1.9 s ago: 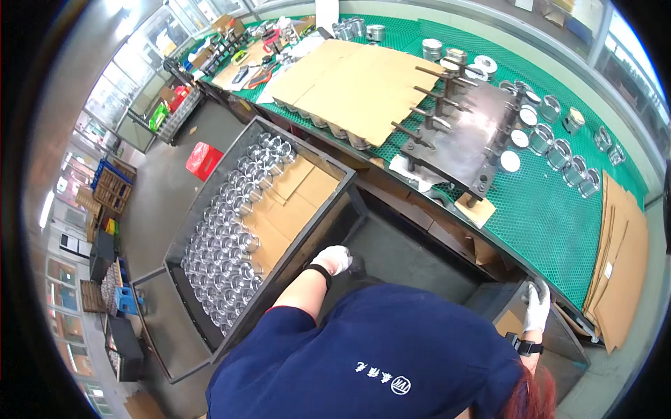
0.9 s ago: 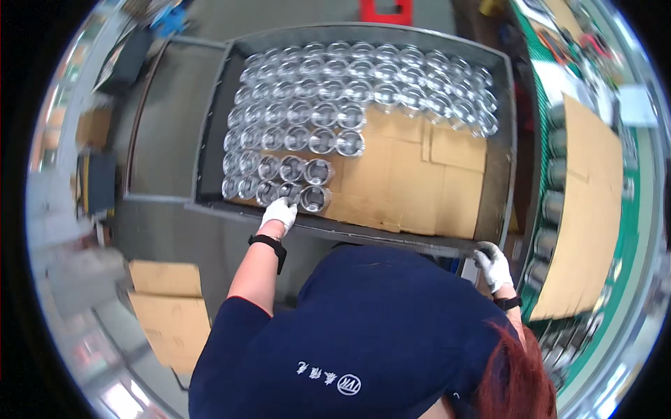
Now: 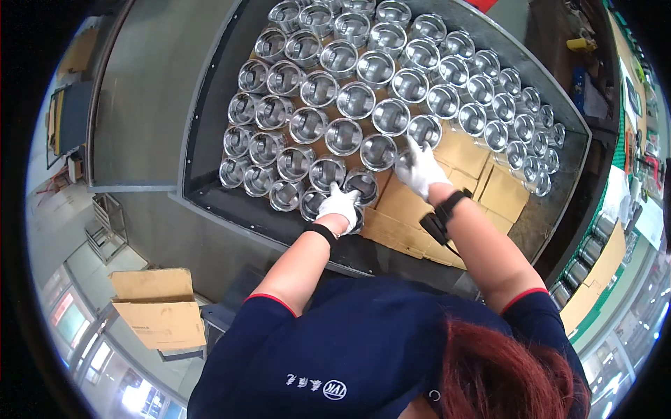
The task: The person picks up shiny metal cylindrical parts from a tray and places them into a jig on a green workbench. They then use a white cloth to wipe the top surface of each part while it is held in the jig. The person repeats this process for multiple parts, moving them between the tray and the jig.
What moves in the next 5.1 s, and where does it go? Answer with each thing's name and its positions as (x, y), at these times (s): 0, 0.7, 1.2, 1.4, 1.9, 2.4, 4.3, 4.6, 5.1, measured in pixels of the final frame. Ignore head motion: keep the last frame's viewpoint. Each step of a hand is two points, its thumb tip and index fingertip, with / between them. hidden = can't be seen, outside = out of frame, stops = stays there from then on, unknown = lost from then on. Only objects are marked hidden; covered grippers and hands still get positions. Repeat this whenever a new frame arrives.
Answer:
bunch of shiny metal pistons: (401, 140) (412, 151) (521, 293) (558, 349) (567, 349) (563, 349) hidden hidden hidden
bunch of shiny metal pistons: (338, 196) (336, 196) (333, 193) (339, 192) (426, 218) (599, 319) hidden hidden hidden
left hand: (353, 212)/(353, 193) (347, 207)/(351, 195) (344, 199)/(340, 182) (336, 190)/(332, 172) (411, 211)/(416, 181) (595, 321)/(601, 314) (278, 191)/(282, 174) (293, 172)/(275, 159) (298, 173)/(279, 160)
right hand: (398, 166)/(408, 136) (407, 162)/(413, 145) (510, 308)/(525, 291) (545, 354)/(555, 341) (567, 341)/(568, 342) (562, 339)/(564, 338) (608, 261)/(615, 257) (387, 147)/(392, 119) (328, 120)/(337, 107)

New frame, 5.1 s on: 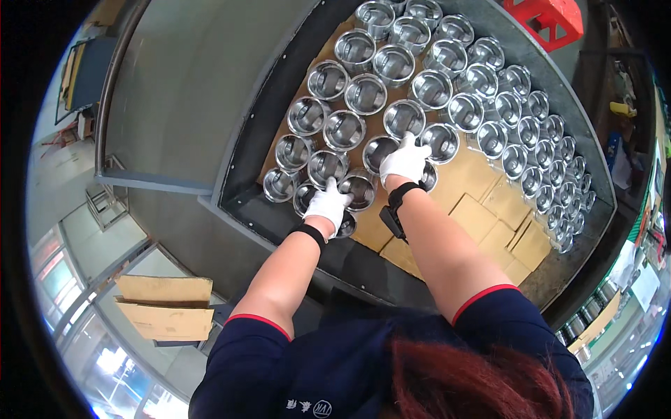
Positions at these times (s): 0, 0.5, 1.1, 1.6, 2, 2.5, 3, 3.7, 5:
bunch of shiny metal pistons: (411, 150) (423, 164) (533, 321) (607, 338) (602, 323) (601, 323) (606, 330) stops
bunch of shiny metal pistons: (333, 194) (333, 193) (341, 188) (480, 262) (598, 341) (603, 330) stops
left hand: (354, 199)/(331, 178) (348, 196)/(324, 176) (346, 188)/(350, 173) (476, 269)/(489, 252) (591, 348)/(597, 343) (597, 332)/(602, 333) (442, 281)/(448, 258) (276, 170)/(281, 148) (324, 153)/(330, 143)
right hand: (398, 151)/(407, 138) (418, 176)/(422, 161) (528, 337)/(540, 325) (601, 347)/(609, 342) (599, 333)/(606, 323) (600, 328)/(607, 320) (598, 387)/(612, 377) (492, 283)/(495, 269) (388, 131)/(390, 100)

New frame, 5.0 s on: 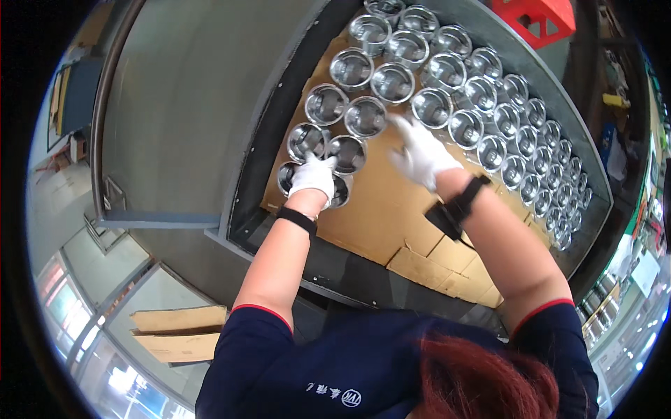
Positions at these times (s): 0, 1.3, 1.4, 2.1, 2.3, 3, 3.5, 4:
bunch of shiny metal pistons: (360, 92) (467, 280) (475, 288) (538, 382) (535, 378) (537, 391) (537, 391) hidden
bunch of shiny metal pistons: (319, 166) (292, 185) (292, 184) (483, 289) (541, 341) (569, 351) (573, 357) (573, 357)
shiny metal piston: hidden hidden hidden hidden hidden (518, 375) (521, 373) (503, 371)
left hand: (326, 174)/(331, 163) (303, 189)/(304, 172) (303, 189)/(306, 173) (478, 294)/(487, 277) (533, 344)/(545, 331) (568, 351)/(570, 345) (509, 398)/(515, 398) (505, 400)/(507, 392)
right hand: (391, 154)/(392, 121) (461, 295)/(469, 271) (468, 303)/(480, 280) (527, 387)/(537, 385) (532, 381)/(541, 372) outside outside/(476, 417) (455, 413)/(465, 408)

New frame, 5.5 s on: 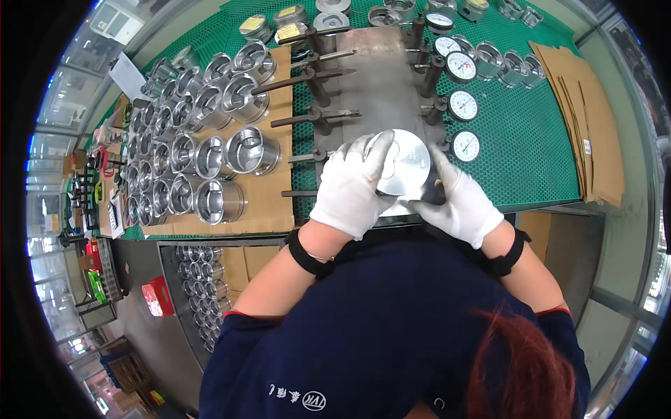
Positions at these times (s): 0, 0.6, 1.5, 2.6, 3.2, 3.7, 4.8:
shiny metal piston: (398, 163) (398, 149) (424, 186) (543, 97) stops
shiny metal piston: (218, 201) (218, 201) (218, 201) (239, 219) (392, 172) (399, 150) (516, 153)
left hand: (400, 194)/(389, 131) (393, 178)/(387, 115) (390, 168)/(397, 140) (220, 202)/(225, 205) (371, 201)/(373, 145) (398, 184)/(388, 121) (313, 144)/(300, 107)
right hand: (417, 204)/(425, 143) (409, 208)/(424, 160) (466, 182)/(463, 136) (541, 120)/(541, 104) (394, 204)/(390, 134) (410, 209)/(418, 168) (535, 161)/(527, 132)

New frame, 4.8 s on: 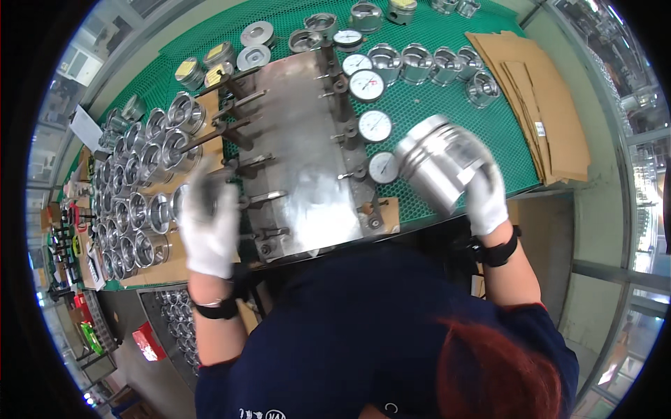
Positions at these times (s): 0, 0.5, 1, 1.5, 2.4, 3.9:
shiny metal piston: (440, 162) (498, 120) stops
shiny metal piston: (189, 204) (190, 208) (250, 227) (321, 195) (320, 175) (506, 140)
shiny metal piston: (161, 213) (161, 213) (161, 213) (161, 213) (161, 213) (184, 241)
left hand: (234, 196)/(217, 163) (205, 204)/(193, 213) (217, 239)/(227, 233) (314, 232)/(297, 179) (317, 208)/(295, 153) (162, 224)/(165, 227)
right hand: (465, 166)/(452, 137) (501, 121)/(492, 127) (384, 199)/(376, 134) (324, 224)/(302, 167) (340, 235)/(349, 191) (490, 145)/(503, 128)

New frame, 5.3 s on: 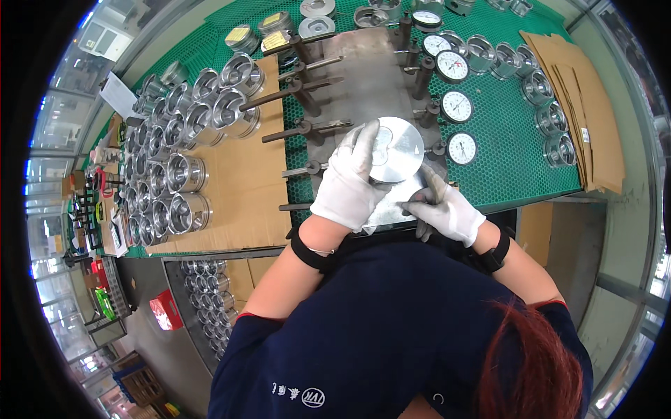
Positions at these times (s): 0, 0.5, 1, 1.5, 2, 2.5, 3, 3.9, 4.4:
bunch of shiny metal pistons: (175, 194) (175, 194) (175, 194) (175, 194) (178, 194) (188, 194) (226, 210) (220, 198) (220, 198)
shiny metal piston: (392, 150) (396, 149) (553, 105) (518, 91) stops
shiny metal piston: (188, 214) (188, 214) (188, 214) (188, 214) (197, 209) (206, 207) (249, 231) (394, 172) (392, 151)
left hand: (393, 181)/(378, 122) (390, 179)/(377, 130) (302, 182)/(304, 162) (246, 218)/(233, 210) (187, 206)/(183, 185) (193, 197)/(188, 186) (233, 225)/(220, 191) (394, 204)/(379, 142) (387, 185)/(377, 121)
right hand: (409, 210)/(419, 167) (410, 210)/(423, 161) (542, 123)/(542, 106) (522, 93)/(516, 98) (551, 157)/(548, 153) (546, 200)/(544, 194) (527, 146)/(528, 130) (402, 200)/(400, 139) (411, 212)/(416, 170)

